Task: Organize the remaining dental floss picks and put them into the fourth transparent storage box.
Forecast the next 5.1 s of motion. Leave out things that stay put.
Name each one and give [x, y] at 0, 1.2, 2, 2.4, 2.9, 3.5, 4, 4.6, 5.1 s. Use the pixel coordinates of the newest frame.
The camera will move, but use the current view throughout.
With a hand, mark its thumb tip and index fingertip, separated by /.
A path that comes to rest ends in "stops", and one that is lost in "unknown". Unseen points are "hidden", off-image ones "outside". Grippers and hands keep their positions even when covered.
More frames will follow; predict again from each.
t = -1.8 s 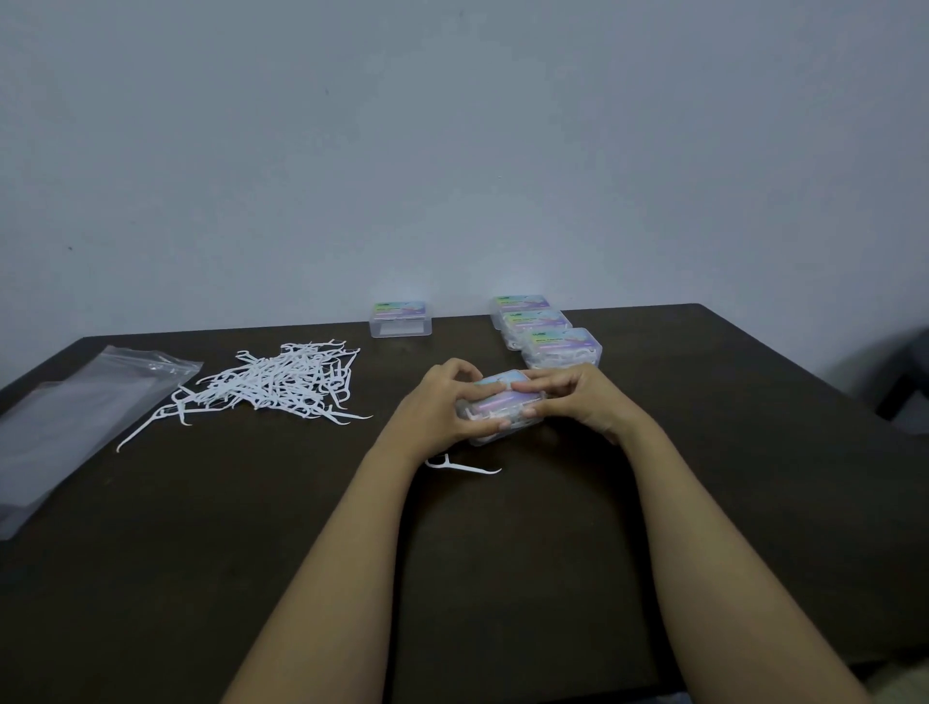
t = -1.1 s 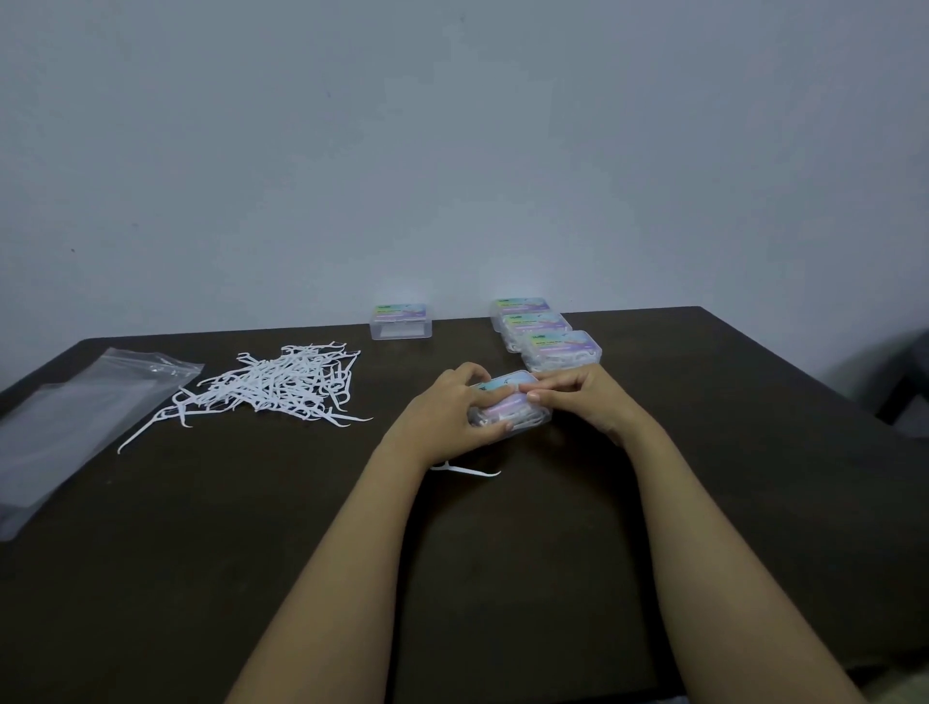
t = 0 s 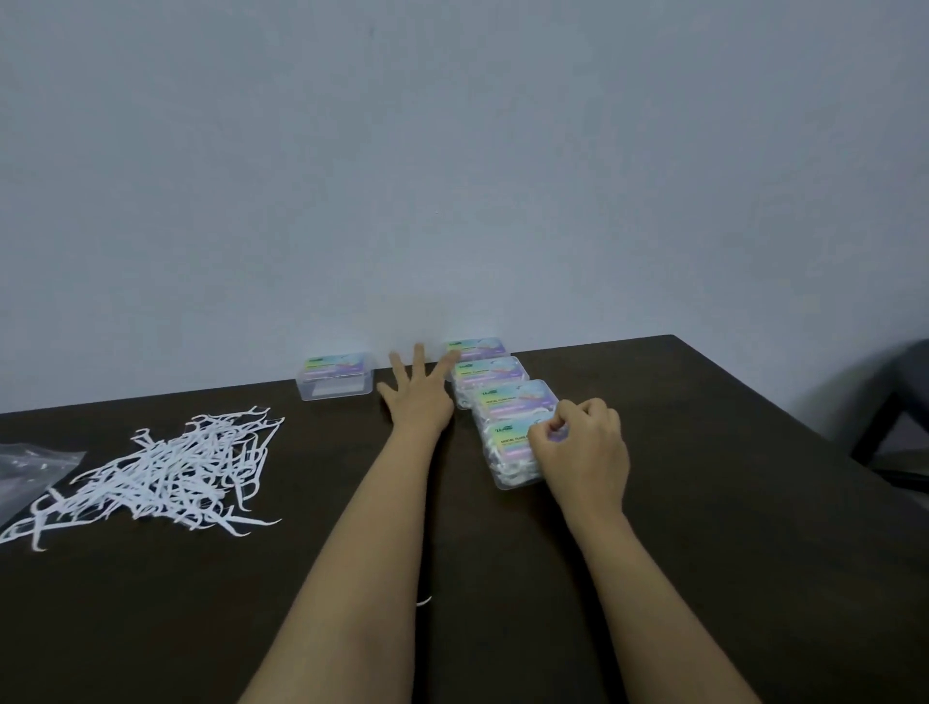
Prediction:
clear hinged storage box with pastel label: [475, 351] [363, 484] [347, 484] [351, 498] stops
single white floss pick: [424, 601] [424, 601] [424, 601] [424, 601] [343, 572] [337, 494] hidden hidden [337, 526]
left hand: [438, 391]/[455, 344] [303, 517]/[324, 489] [298, 546]/[277, 501] [303, 555]/[281, 513] [182, 556]/[201, 493] [146, 525]/[177, 473] [175, 514]/[177, 485] [168, 484]/[186, 484] [203, 453]/[194, 439]
right hand: [544, 415]/[552, 421] [393, 527]/[371, 500] [357, 483]/[375, 462] [351, 484]/[380, 447] [343, 581]/[351, 538] [349, 509]/[352, 520] [187, 531]/[235, 477] [239, 474]/[243, 462] [275, 446]/[286, 445]

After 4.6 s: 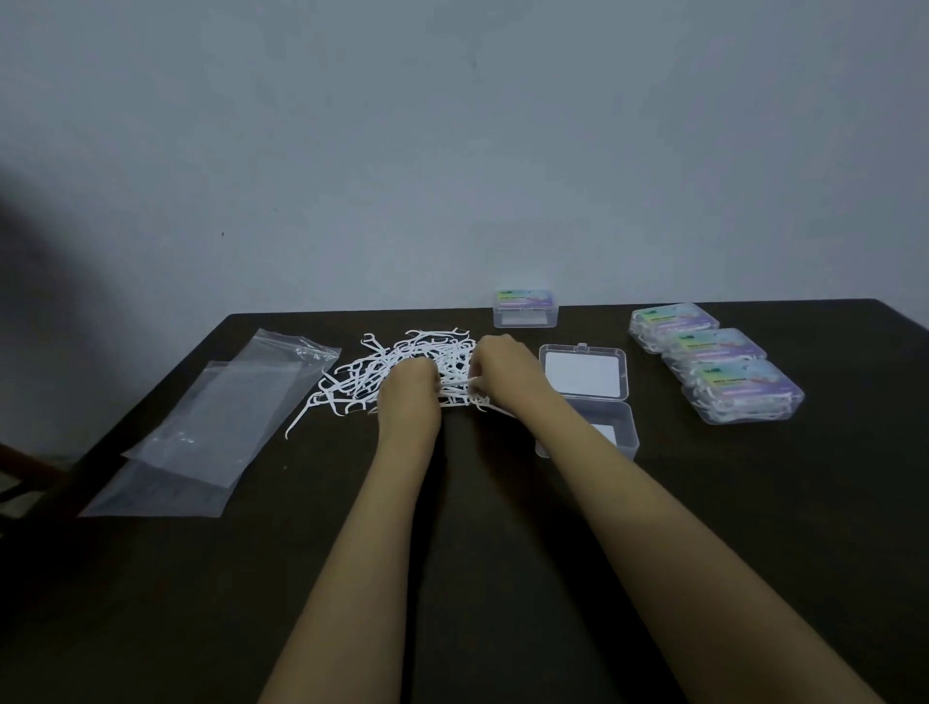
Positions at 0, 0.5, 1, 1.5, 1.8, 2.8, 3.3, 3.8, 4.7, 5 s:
left hand: [424, 381]/[431, 383] [472, 358]/[472, 346] [499, 343]/[492, 335] [569, 382]/[564, 376] [598, 415]/[582, 378] [446, 387]/[421, 368] [429, 389]/[430, 387] [445, 383]/[442, 368] [550, 365]/[532, 356] [610, 388]/[606, 358]
right hand: [475, 380]/[473, 372] [525, 360]/[526, 361] [588, 388]/[582, 377] [602, 390]/[595, 372] [602, 400]/[595, 392] [516, 372]/[515, 357] [460, 388]/[471, 387] [498, 365]/[486, 357] [612, 394]/[598, 383] [645, 384]/[629, 366]

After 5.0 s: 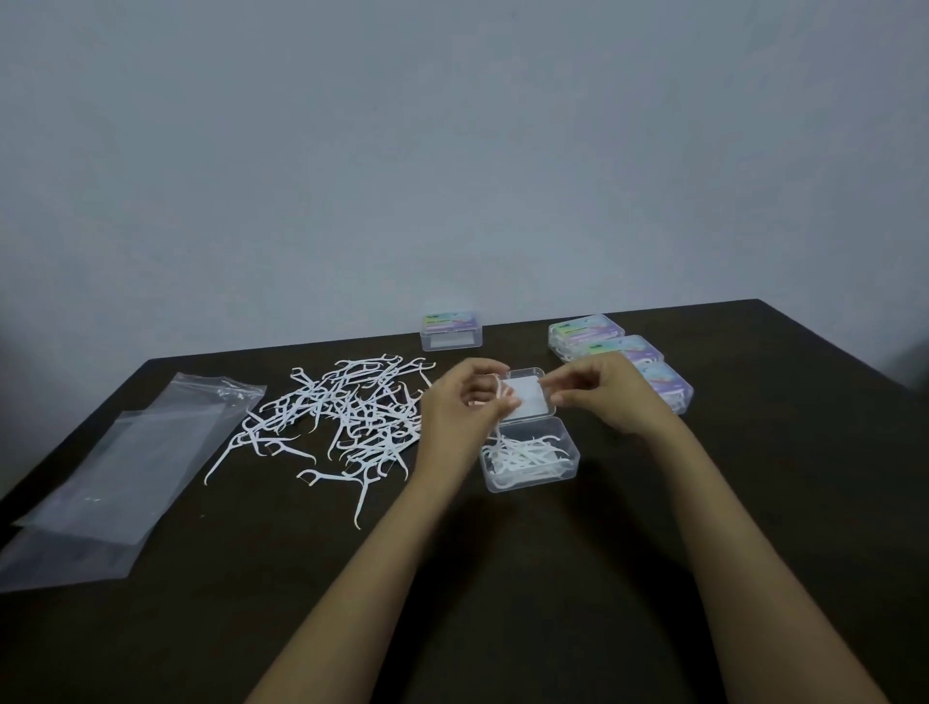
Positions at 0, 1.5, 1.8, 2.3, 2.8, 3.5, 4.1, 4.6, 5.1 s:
left hand: [517, 401]/[509, 373] [378, 431]/[368, 418] [379, 431]/[377, 421] [395, 415]/[385, 422] [406, 431]/[395, 415] [396, 422]/[389, 400] [403, 388]/[400, 369] [426, 382]/[419, 372] [490, 412]/[495, 406]
right hand: [551, 394]/[537, 378] [488, 435]/[482, 417] [487, 436]/[484, 429] [507, 432]/[505, 424] [538, 426]/[541, 419] [544, 423]/[530, 400] [518, 435]/[505, 417] [482, 421]/[475, 411] [519, 385]/[509, 376]

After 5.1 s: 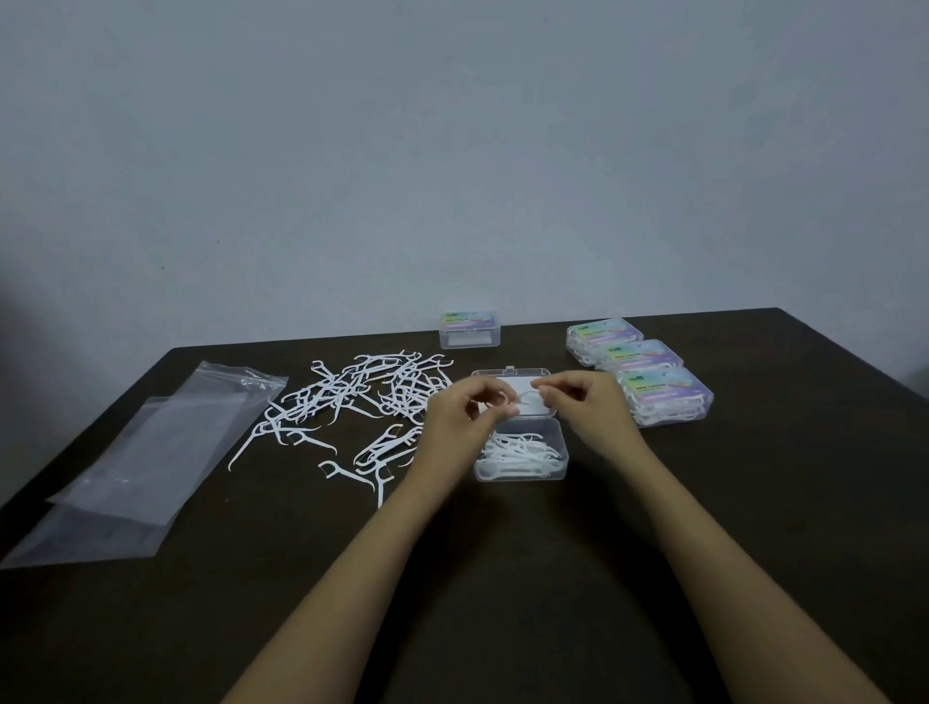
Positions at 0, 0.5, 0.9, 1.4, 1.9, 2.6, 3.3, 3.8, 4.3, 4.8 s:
left hand: [511, 410]/[517, 403] [520, 418]/[507, 404] [385, 373]/[385, 371] [324, 417]/[322, 401] [362, 414]/[356, 407] [343, 431]/[366, 408] [412, 412]/[416, 398] [453, 400]/[456, 381] [495, 423]/[501, 396] [496, 425]/[494, 424]
right hand: [540, 384]/[530, 375] [537, 392]/[531, 384] [480, 391]/[475, 372] [401, 409]/[409, 377] [423, 410]/[414, 405] [442, 382]/[447, 361] [516, 429]/[503, 405] [519, 427]/[511, 398] [553, 401]/[540, 387] [521, 439]/[521, 436]

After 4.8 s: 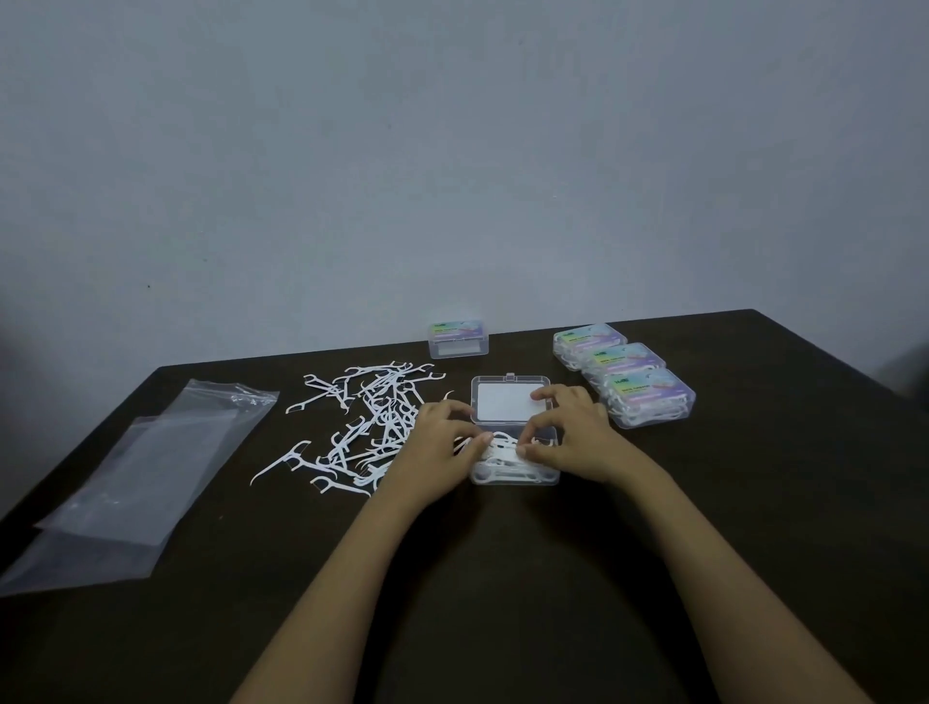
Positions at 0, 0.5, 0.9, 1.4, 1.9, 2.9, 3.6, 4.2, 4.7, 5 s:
pile of white floss picks: [372, 425] [372, 425] [379, 426] [386, 427] [390, 428] [378, 430] stops
left hand: [488, 431]/[486, 431] [362, 419]/[352, 413] [388, 467]/[383, 437] [395, 462]/[392, 450] [388, 454]/[388, 453] [457, 400]/[456, 399] [523, 423]/[518, 400] [366, 394]/[360, 392] [396, 455]/[325, 422] [386, 479]/[355, 444]
right hand: [513, 444]/[513, 441] [449, 443]/[446, 423] [444, 459]/[434, 445] [458, 442]/[443, 440] [445, 448]/[437, 437] [515, 431]/[506, 416] [562, 401]/[542, 398] [487, 422]/[487, 414] [382, 420]/[394, 388] [395, 460]/[392, 427]

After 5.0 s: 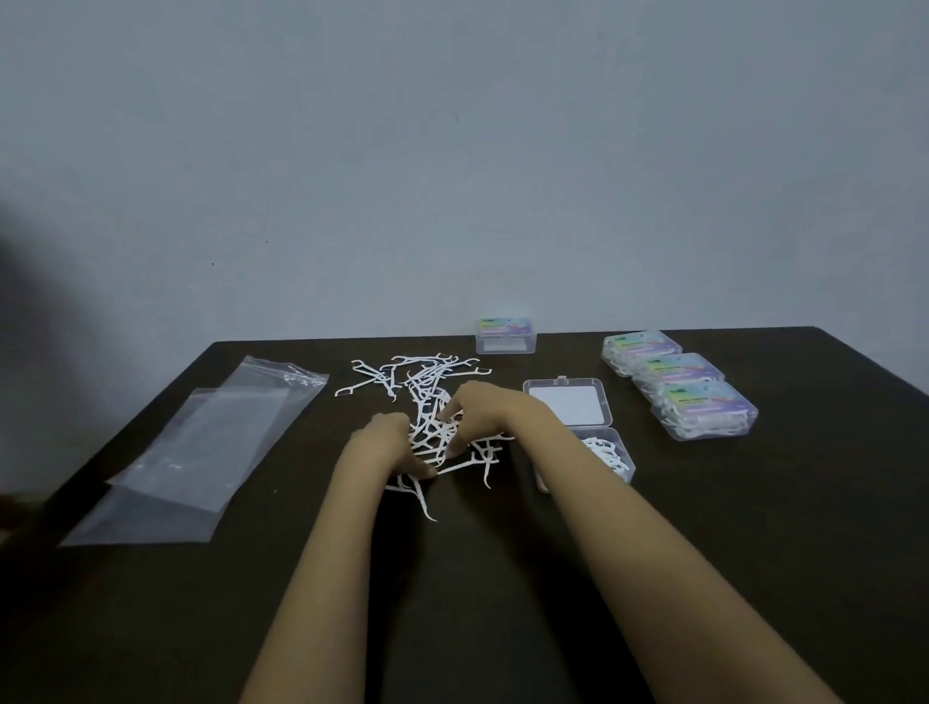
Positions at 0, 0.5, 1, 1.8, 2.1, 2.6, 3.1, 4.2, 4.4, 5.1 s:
pile of white floss picks: [434, 421] [431, 424] [430, 433] [428, 424] [428, 424] [428, 424] [428, 424] [432, 426] [438, 427] [459, 428]
left hand: [433, 469]/[402, 432] [412, 448]/[410, 441] [433, 444]/[424, 436] [538, 395]/[528, 393] [580, 417]/[564, 414] [566, 427]/[585, 425] [516, 405]/[550, 379] [431, 460]/[430, 413] [436, 455]/[431, 417] [440, 449]/[445, 428]
right hand: [444, 452]/[439, 418] [463, 440]/[452, 423] [467, 420]/[464, 408] [591, 438]/[582, 428] [614, 423]/[604, 413] [611, 429]/[601, 426] [583, 414]/[576, 404] [441, 443]/[451, 440] [454, 439]/[460, 427] [530, 412]/[530, 397]

